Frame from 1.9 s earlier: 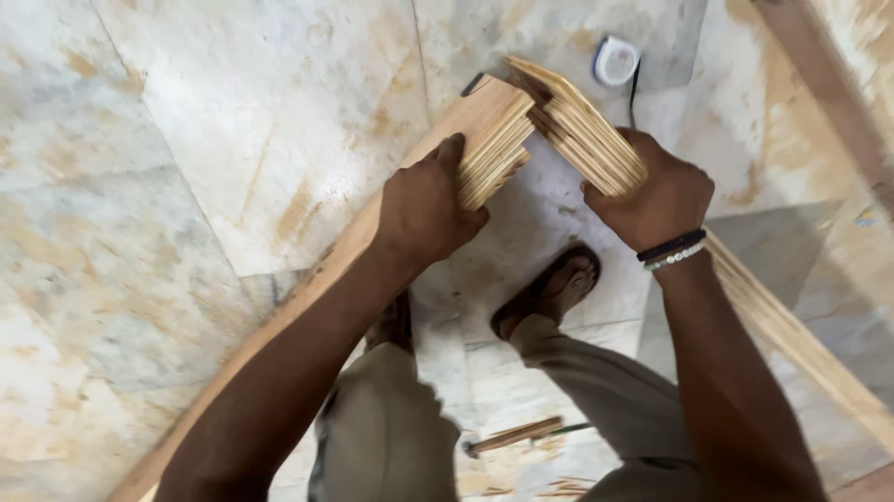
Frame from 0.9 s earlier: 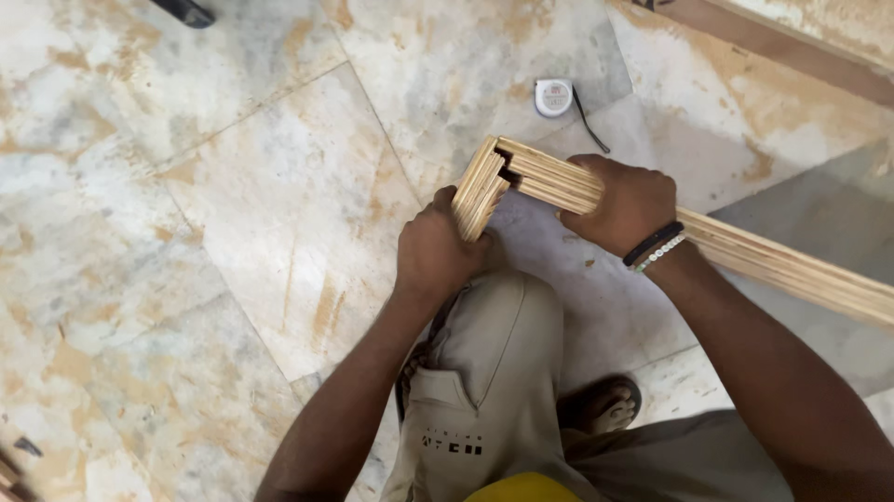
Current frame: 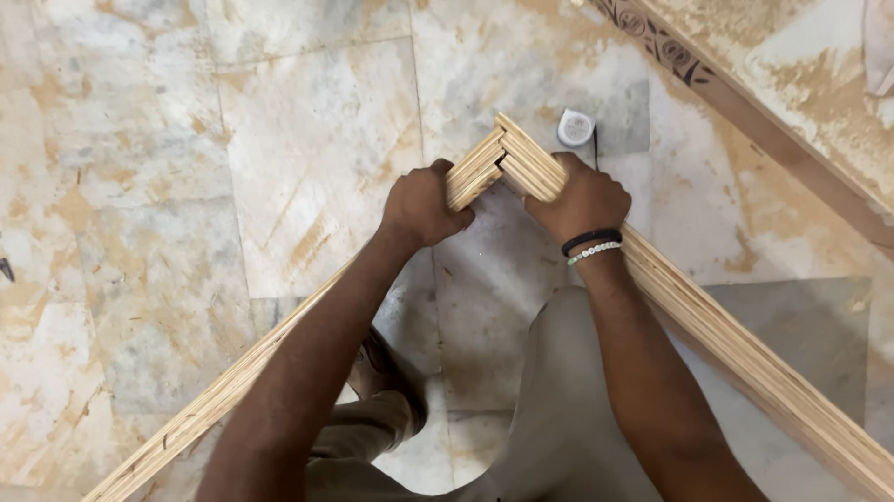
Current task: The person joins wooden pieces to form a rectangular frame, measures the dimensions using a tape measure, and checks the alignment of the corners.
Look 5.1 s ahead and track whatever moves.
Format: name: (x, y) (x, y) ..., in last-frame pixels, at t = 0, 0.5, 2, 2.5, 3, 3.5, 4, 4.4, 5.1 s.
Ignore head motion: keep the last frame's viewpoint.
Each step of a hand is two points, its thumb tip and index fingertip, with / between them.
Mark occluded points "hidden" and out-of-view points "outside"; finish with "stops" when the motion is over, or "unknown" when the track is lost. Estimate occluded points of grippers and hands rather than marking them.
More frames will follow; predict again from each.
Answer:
long plywood beam with notched end: (265, 349) (259, 331) (291, 315) (304, 311) (320, 312) (419, 230) (474, 158) (476, 155) (401, 269)
long plywood beam with notched end: (698, 321) (706, 334) (616, 287) (633, 303) (724, 325) (692, 328) (678, 312) (681, 321) (706, 330)
left hand: (466, 214)/(450, 175) (449, 191)/(428, 162) (260, 377)/(212, 326) (258, 385)/(237, 356) (395, 262)/(363, 178) (464, 197)/(447, 151) (459, 202)/(445, 158) stops
right hand: (527, 200)/(552, 161) (528, 201)/(557, 153) (530, 221)/(550, 149) (545, 215)/(566, 156) (544, 207)/(570, 152) (542, 213)/(562, 165) (546, 214)/(564, 164) (545, 217)/(563, 165) (554, 212)/(574, 159)

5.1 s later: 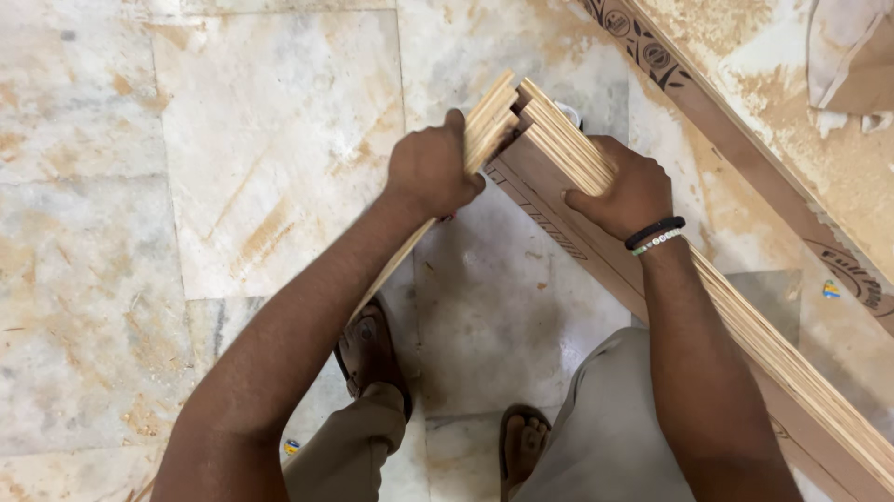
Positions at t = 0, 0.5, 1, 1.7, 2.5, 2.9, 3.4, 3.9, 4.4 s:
long plywood beam with notched end: (398, 258) (378, 284) (366, 281) (261, 275) (301, 230) (311, 219) (367, 211) (395, 178) (422, 165)
long plywood beam with notched end: (726, 314) (722, 295) (717, 299) (754, 262) (743, 202) (736, 196) (658, 208) stops
left hand: (472, 181)/(449, 134) (478, 198)/(457, 146) (464, 195)/(443, 147) (470, 181)/(453, 125) (470, 188)/(453, 130) (467, 192)/(451, 130) (487, 205)/(467, 136) (503, 159)/(478, 101) (520, 103)/(528, 113)
right hand: (567, 198)/(586, 144) (566, 195)/(586, 141) (565, 194)/(584, 139) (558, 184)/(577, 136) (568, 177)/(581, 129) (563, 180)/(584, 133) (549, 210)/(568, 176) (563, 222)/(572, 164) (546, 221)/(560, 167)

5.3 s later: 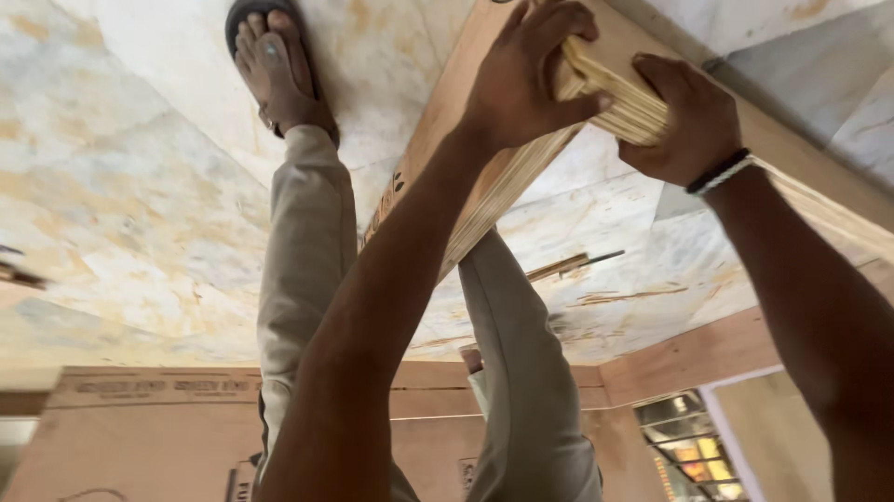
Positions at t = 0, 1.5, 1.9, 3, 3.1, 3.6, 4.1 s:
long plywood beam with notched end: (492, 195) (451, 245) (466, 237) (423, 281) (412, 285) (430, 267) (415, 308)
long plywood beam with notched end: (768, 160) (712, 151) hidden (639, 127) (642, 126) (661, 129) (705, 184)
left hand: (600, 106)/(584, 31) (590, 118)/(599, 31) (586, 112)/(583, 36) (565, 126)/(594, 58) (561, 124)/(588, 56) (514, 132)/(603, 40) (535, 122)/(598, 57)
right hand: (625, 143)/(644, 63) (565, 136)/(626, 75) unknown

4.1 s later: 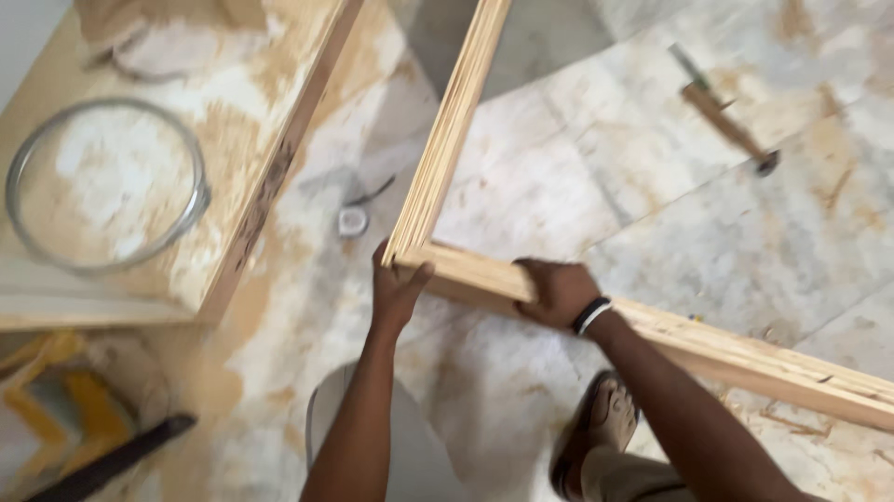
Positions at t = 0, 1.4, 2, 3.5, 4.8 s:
long plywood beam with notched end: (650, 337) (757, 364) (707, 347) (691, 342) (660, 335)
long plywood beam with notched end: (450, 125) (546, 43) (533, 15) (486, 86) (486, 86)
blue and white tape measure: (352, 220) (352, 220) (352, 220) (352, 220) (348, 316)
left hand: (434, 267)/(400, 235) (413, 240)/(396, 228) (416, 247)/(390, 235) (433, 258)/(396, 234) (341, 306)/(348, 295)
right hand: (518, 305)/(517, 261) (586, 334)/(592, 282) (570, 319)/(588, 281) (574, 321)/(593, 280) (589, 452)/(556, 397)

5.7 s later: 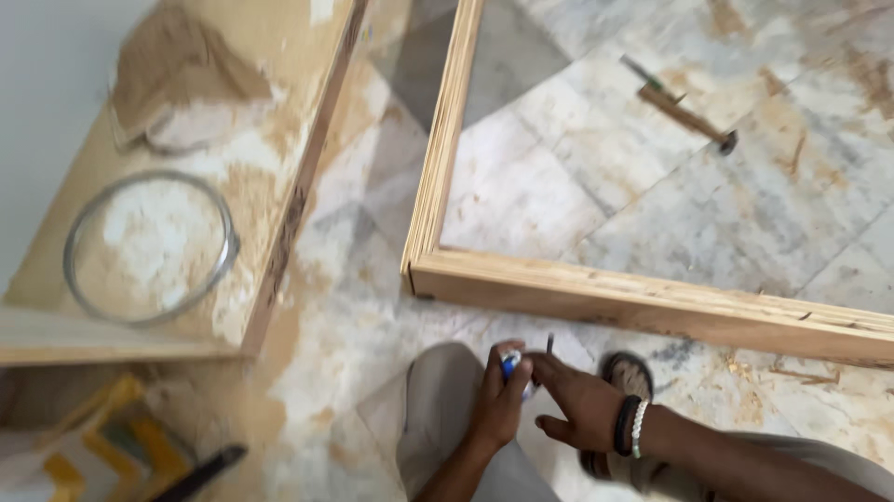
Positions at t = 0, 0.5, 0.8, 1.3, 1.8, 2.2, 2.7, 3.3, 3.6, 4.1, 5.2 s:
long plywood beam with notched end: (446, 132) (446, 132) (446, 132) (446, 132) (446, 132) (446, 132) (446, 132) (446, 132) (446, 132) (446, 132) (451, 165)
blue and white tape measure: (514, 370) (465, 381) (409, 467) (454, 397) (469, 456) (453, 285) (465, 378) (495, 352) (488, 381) (477, 384) (530, 274)
left hand: (529, 363)/(524, 342) (470, 369)/(467, 358) (399, 418)/(396, 404) (451, 360)/(455, 363) (476, 418)/(487, 425) (456, 268)/(466, 276) (462, 383)/(472, 387) (491, 320)/(501, 323) (482, 347)/(494, 350) (478, 353)/(491, 359) (436, 221)/(416, 224)
right hand: (540, 415)/(523, 364) (501, 340)/(503, 328) outside (449, 338)/(440, 331) (565, 109)/(550, 117) (463, 223)/(451, 235) (515, 81)/(500, 84) (871, 280)/outside (672, 348)/(646, 322) (577, 284)/(568, 269) (535, 237)/(519, 245)

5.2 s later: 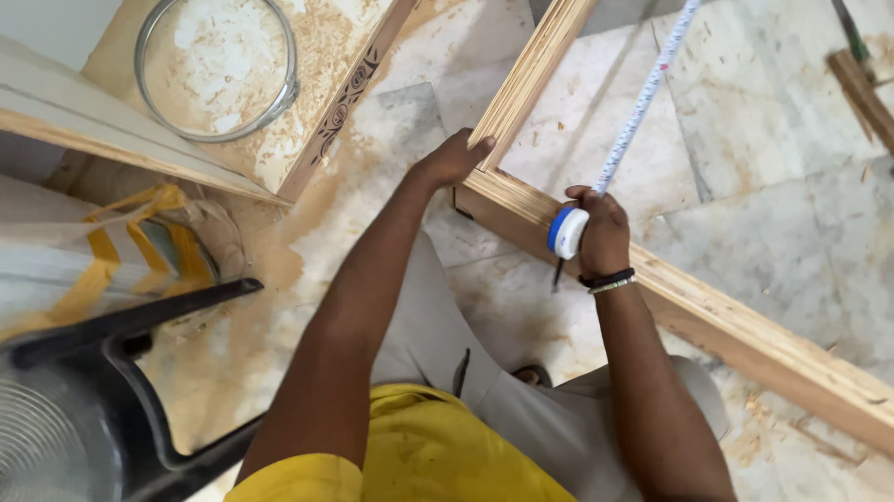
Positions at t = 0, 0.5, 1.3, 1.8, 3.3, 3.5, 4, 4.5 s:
long plywood beam with notched end: (531, 72) (529, 78) (521, 123) (519, 122) (510, 124) (505, 123) (508, 119) (492, 112)
blue and white tape measure: (567, 231) (575, 232) (573, 234) (574, 234) (566, 238) (568, 236) (620, 239) (458, 292)
left hand: (493, 135)/(473, 131) (492, 139)/(481, 137) (477, 130)/(487, 127) (477, 129)/(487, 125) (471, 128)/(487, 128) (462, 127)/(488, 128) (486, 126)/(489, 118) (429, 116)/(424, 112)
right hand: (593, 193)/(571, 195) (608, 201)/(592, 206) (609, 205)/(592, 211) (607, 205)/(589, 211) (600, 209)/(583, 216) (601, 207)/(584, 214) (614, 197)/(593, 185) (459, 257)/(447, 257)

